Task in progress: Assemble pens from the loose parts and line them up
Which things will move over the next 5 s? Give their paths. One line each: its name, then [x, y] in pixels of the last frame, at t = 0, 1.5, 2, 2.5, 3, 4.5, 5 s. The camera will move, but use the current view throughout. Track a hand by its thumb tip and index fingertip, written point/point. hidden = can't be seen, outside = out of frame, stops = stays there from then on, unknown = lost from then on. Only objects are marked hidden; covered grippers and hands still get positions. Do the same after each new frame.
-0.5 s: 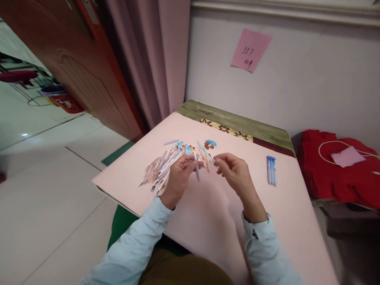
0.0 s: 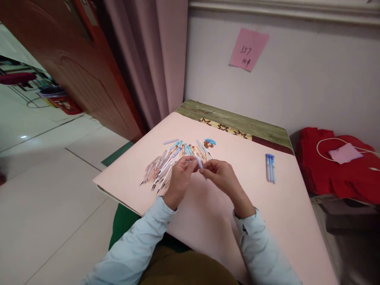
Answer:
lavender pen barrel: [199, 163] [211, 179] [212, 183] stops
left hand: [197, 160]/[195, 159] [162, 151]/[162, 149] [174, 161]/[175, 160] [176, 160]/[177, 160] [197, 164]/[200, 164] [200, 162]/[207, 162] [200, 150]/[204, 150]
right hand: [201, 169]/[203, 170] [217, 186]/[218, 189] [232, 168]/[236, 176] [232, 172]/[231, 175] [223, 166]/[223, 169] [217, 170]/[217, 170] [218, 171]/[215, 169]

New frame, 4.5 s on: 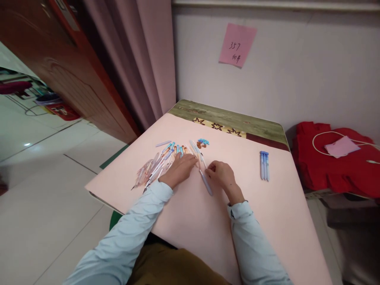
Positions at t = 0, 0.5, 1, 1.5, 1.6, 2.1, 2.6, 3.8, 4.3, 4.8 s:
left hand: [191, 165]/[199, 164] [191, 152]/[196, 151] [195, 147]/[195, 145] [199, 148]/[197, 142] [199, 148]/[197, 142] [185, 154]/[184, 151] [183, 163]/[187, 164] [151, 155]/[152, 157] [169, 154]/[173, 142] [175, 155]/[182, 145]
right hand: [209, 171]/[209, 171] [210, 172]/[207, 170] [209, 171]/[206, 170] [210, 171]/[206, 170] [210, 171]/[206, 170] [206, 171]/[208, 172] [207, 171]/[209, 173] [211, 179]/[211, 183] [223, 175]/[222, 177] [224, 175]/[223, 177]

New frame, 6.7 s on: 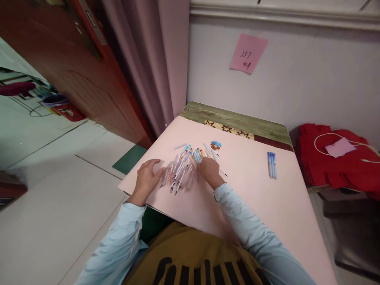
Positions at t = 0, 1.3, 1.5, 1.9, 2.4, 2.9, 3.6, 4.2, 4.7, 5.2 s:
pale blue pen barrel: hidden [233, 156] [234, 156] [230, 159] [223, 159] [224, 162] [234, 157] [228, 160] [228, 159] [221, 163]
left hand: [163, 168]/[161, 162] [197, 165]/[197, 166] [196, 171]/[197, 172] [200, 172]/[201, 172] [203, 170]/[202, 171] [203, 168]/[203, 170] [207, 176]/[207, 178] [206, 172]/[207, 174] [206, 175]/[206, 175] [205, 165]/[203, 168]
right hand: [201, 164]/[202, 164] [233, 162]/[233, 160] [234, 162]/[232, 160] [229, 164]/[226, 162] [226, 166]/[222, 163] [226, 165]/[221, 162] [233, 162]/[232, 161] [229, 165]/[225, 162] [228, 165]/[229, 162] [217, 168]/[215, 167]

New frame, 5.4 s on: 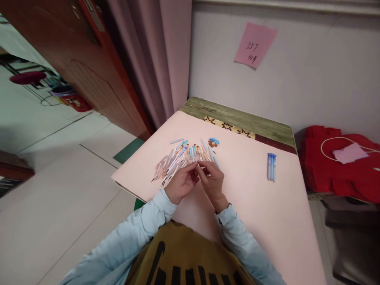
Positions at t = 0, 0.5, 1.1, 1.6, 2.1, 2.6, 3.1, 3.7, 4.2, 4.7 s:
blue-topped pen section: hidden hidden hidden hidden hidden hidden [192, 148] [157, 163] [159, 166] [166, 167]
left hand: [197, 163]/[196, 163] [202, 166]/[199, 167] [180, 152]/[177, 153] [191, 150]/[188, 154] [194, 156]/[189, 152] [193, 155]/[190, 151] [194, 153]/[191, 156] [159, 164]/[157, 166] [161, 166]/[159, 168] [167, 168]/[166, 163]
right hand: [199, 168]/[198, 163] [203, 169]/[200, 167] [218, 163]/[216, 164] [203, 171]/[203, 173] [204, 169]/[204, 171] [204, 169]/[205, 170] [202, 170]/[203, 171] [194, 164]/[191, 161] stops

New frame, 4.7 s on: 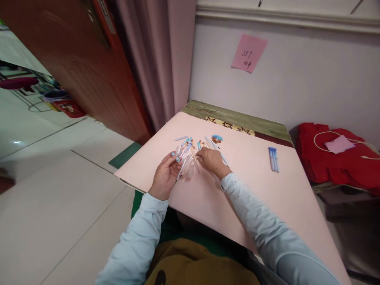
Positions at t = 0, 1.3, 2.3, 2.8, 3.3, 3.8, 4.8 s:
blue-topped pen section: [176, 157] [188, 158] [196, 163] [202, 164] [194, 161] [193, 162] [193, 157]
left hand: [177, 158]/[175, 154] [192, 159]/[190, 158] [197, 163]/[196, 161] [202, 163]/[202, 159] [198, 163]/[194, 156] [192, 161]/[192, 159] [194, 157]/[193, 156]
right hand: [200, 157]/[198, 157] [200, 163]/[199, 164] [206, 165]/[206, 166] [206, 168]/[204, 163] [209, 168]/[207, 168] [212, 160]/[214, 158] [216, 168]/[215, 166]

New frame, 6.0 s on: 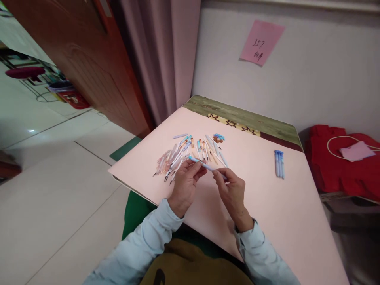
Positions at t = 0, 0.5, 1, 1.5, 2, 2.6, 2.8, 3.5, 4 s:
lavender pen barrel: [211, 169] [207, 168] [206, 170] [206, 170] [205, 173] [201, 175] [202, 173] [201, 175] [202, 177]
left hand: [202, 163]/[199, 161] [199, 161]/[197, 160] [197, 161]/[195, 160] [201, 162]/[203, 164] [205, 164]/[205, 167] [204, 165]/[201, 170] [203, 165]/[201, 164] [205, 168]/[202, 170] [204, 167]/[204, 171]
right hand: [215, 172]/[215, 174] [215, 172]/[211, 177] [208, 176]/[211, 172] [211, 175]/[209, 179] [204, 179]/[206, 179] [201, 180]/[201, 181] [202, 180]/[203, 180] [201, 181]/[202, 181] [201, 182]/[202, 188]

